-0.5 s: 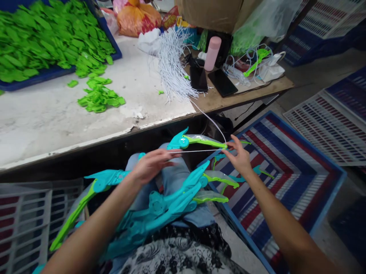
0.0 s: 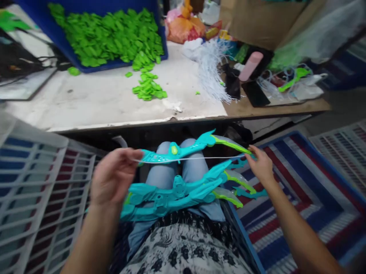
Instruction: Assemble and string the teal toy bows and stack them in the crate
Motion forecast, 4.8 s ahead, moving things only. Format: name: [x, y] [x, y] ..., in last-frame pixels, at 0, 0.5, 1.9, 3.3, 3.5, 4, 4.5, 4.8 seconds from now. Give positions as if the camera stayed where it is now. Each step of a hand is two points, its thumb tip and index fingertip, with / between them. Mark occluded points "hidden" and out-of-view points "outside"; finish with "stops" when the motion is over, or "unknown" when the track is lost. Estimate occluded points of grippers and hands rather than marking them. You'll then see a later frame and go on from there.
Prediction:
teal and green toy bow: [174, 154] [175, 152] [175, 151] [169, 160] [181, 160] [165, 166] [165, 169] [162, 171]
white bowstring: [194, 158] [204, 173] [145, 165] [156, 172] [192, 171] [150, 175] [103, 180] [106, 176]
left hand: [134, 153]/[138, 154] [175, 174]/[179, 172] [95, 143]/[103, 143] [98, 162]/[102, 158] [76, 152]/[90, 153] [58, 159]/[70, 158] [66, 161]/[74, 163] [65, 166]/[75, 162]
right hand: [245, 152]/[247, 144] [160, 162]/[153, 158] [172, 153]/[167, 147] [91, 90]/[94, 99] [67, 151]/[74, 153] [72, 159]/[71, 161] [71, 161]/[53, 157] [69, 162]/[65, 165]

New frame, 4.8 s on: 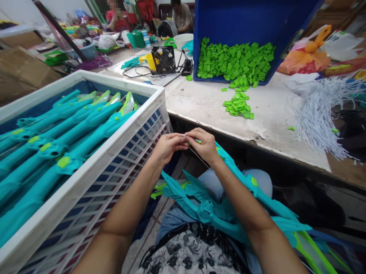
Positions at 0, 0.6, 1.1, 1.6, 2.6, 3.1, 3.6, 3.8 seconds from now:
teal and green toy bow: [252, 185] [253, 186] [251, 178] [244, 175] [283, 154] [282, 121] [257, 44] outside
white bowstring: [200, 158] [198, 161] [286, 187] [300, 229] [326, 227] [296, 153] [259, 66] [246, 34]
left hand: [186, 138]/[187, 138] [193, 142]/[193, 144] [207, 130]/[208, 127] [229, 157]/[227, 151] [241, 155]/[228, 128] [224, 117]/[186, 47] unknown
right hand: [187, 137]/[183, 137] [196, 138]/[194, 142] [267, 204]/[271, 194] [280, 199]/[280, 191] unknown

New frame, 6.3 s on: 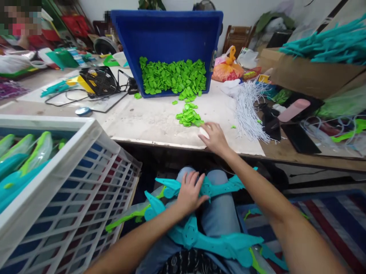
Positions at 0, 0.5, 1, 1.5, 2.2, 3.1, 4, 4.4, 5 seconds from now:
teal and green toy bow: [203, 189] [206, 192] [203, 187] [205, 186] [206, 186] [206, 181] [208, 184] stops
small green plastic cap: hidden [210, 130] [226, 133] [223, 143] [208, 187] hidden hidden hidden hidden
small green plastic cap: hidden hidden [212, 130] [212, 130] [212, 130] [221, 134] [214, 168] [208, 188] [209, 188]
left hand: [208, 196]/[204, 175] [196, 232]/[198, 214] [178, 192]/[179, 190] [207, 181]/[207, 181] [210, 184]/[208, 183] [206, 190]/[209, 179] [213, 178]/[210, 182] [212, 183]/[208, 183] [212, 184]/[207, 183]
right hand: [199, 135]/[199, 126] [210, 124]/[209, 124] [226, 133]/[223, 130] [222, 148]/[222, 142] [205, 190]/[208, 175] [222, 134]/[223, 136] [216, 172]/[215, 167] [209, 192]/[205, 187] [210, 192]/[209, 184]

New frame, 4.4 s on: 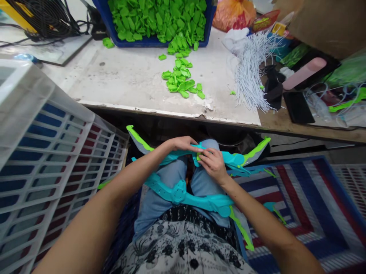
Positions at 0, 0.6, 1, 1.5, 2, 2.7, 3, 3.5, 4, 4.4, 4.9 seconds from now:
teal and green toy bow: [179, 193] [179, 193] [179, 193] [179, 193] [182, 198] [194, 194] [193, 196] [193, 191] [196, 189] [194, 193] [196, 197]
small green plastic cap: [201, 95] [201, 95] [201, 95] [201, 96] [223, 109] [198, 190] [195, 192] [193, 190] [196, 185] hidden hidden
small green plastic cap: hidden hidden hidden hidden [199, 88] [199, 88] [199, 88] [199, 88] [199, 87] [211, 98] [206, 157]
left hand: [203, 152]/[199, 153] [202, 154]/[198, 153] [202, 158]/[196, 151] [190, 162]/[204, 156] [191, 191]/[189, 181] [198, 180]/[190, 187] [199, 183]/[193, 186] [198, 187]/[193, 185] [191, 199]/[196, 179] [194, 202]/[191, 191] [200, 188]/[195, 191]
right hand: [199, 160]/[195, 157] [200, 161]/[199, 154] [197, 159]/[199, 145] [200, 98]/[201, 95] [223, 103]/[221, 100] [200, 196]/[196, 188] [196, 198]/[193, 193] [192, 195]/[194, 180] [203, 92]/[199, 86] [207, 101]/[206, 96] [208, 161]/[206, 153]

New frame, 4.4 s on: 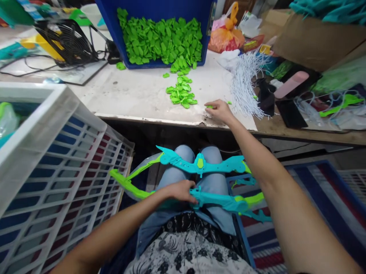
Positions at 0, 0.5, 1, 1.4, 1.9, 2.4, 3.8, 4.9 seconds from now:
small green plastic cap: [210, 107] [208, 160] [199, 201] [200, 204] [207, 198] [208, 201] [195, 194] [193, 194]
left hand: [198, 206]/[195, 196] [203, 191]/[199, 195] [204, 191]/[198, 198] [204, 197]/[199, 197] [205, 194]/[199, 198] [205, 192]/[200, 197] [190, 205]/[202, 198] [196, 181]/[199, 166]
right hand: [207, 110]/[205, 106] [210, 164]/[207, 157] [203, 207]/[198, 201] [202, 209]/[197, 202] [199, 198]/[208, 190] [206, 203]/[207, 195] [221, 174]/[216, 170] [262, 153]/[264, 153]

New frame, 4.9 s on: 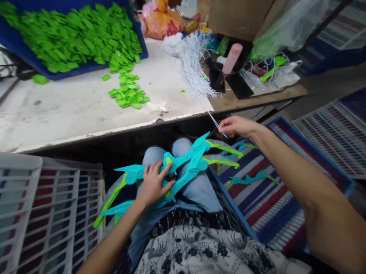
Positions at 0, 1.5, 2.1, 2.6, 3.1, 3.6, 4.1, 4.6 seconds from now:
teal and green toy bow: [168, 195] [168, 195] [168, 195] [174, 197] [182, 198] stops
white bowstring: [214, 122] [215, 135] [202, 201] [200, 207] stops
white bowstring: [216, 120] [223, 132] [232, 138] [231, 147] [224, 137] [225, 135] [219, 139] [193, 160]
small green plastic cap: [168, 194] [168, 194] [168, 194] [174, 196] hidden hidden hidden [184, 195]
left hand: [172, 179]/[171, 163] [237, 172]/[237, 173] [159, 223]/[154, 233] [173, 205]/[175, 188] [216, 173]/[214, 177] [235, 164]/[238, 163] [240, 163]/[240, 164] [128, 157]/[126, 164]
right hand: [218, 132]/[222, 130] [240, 169]/[238, 169] [254, 183]/[255, 183] [264, 179]/[264, 178] [251, 160]/[250, 161] [249, 160]/[247, 161] [242, 162]/[242, 158] [242, 162]/[254, 148]

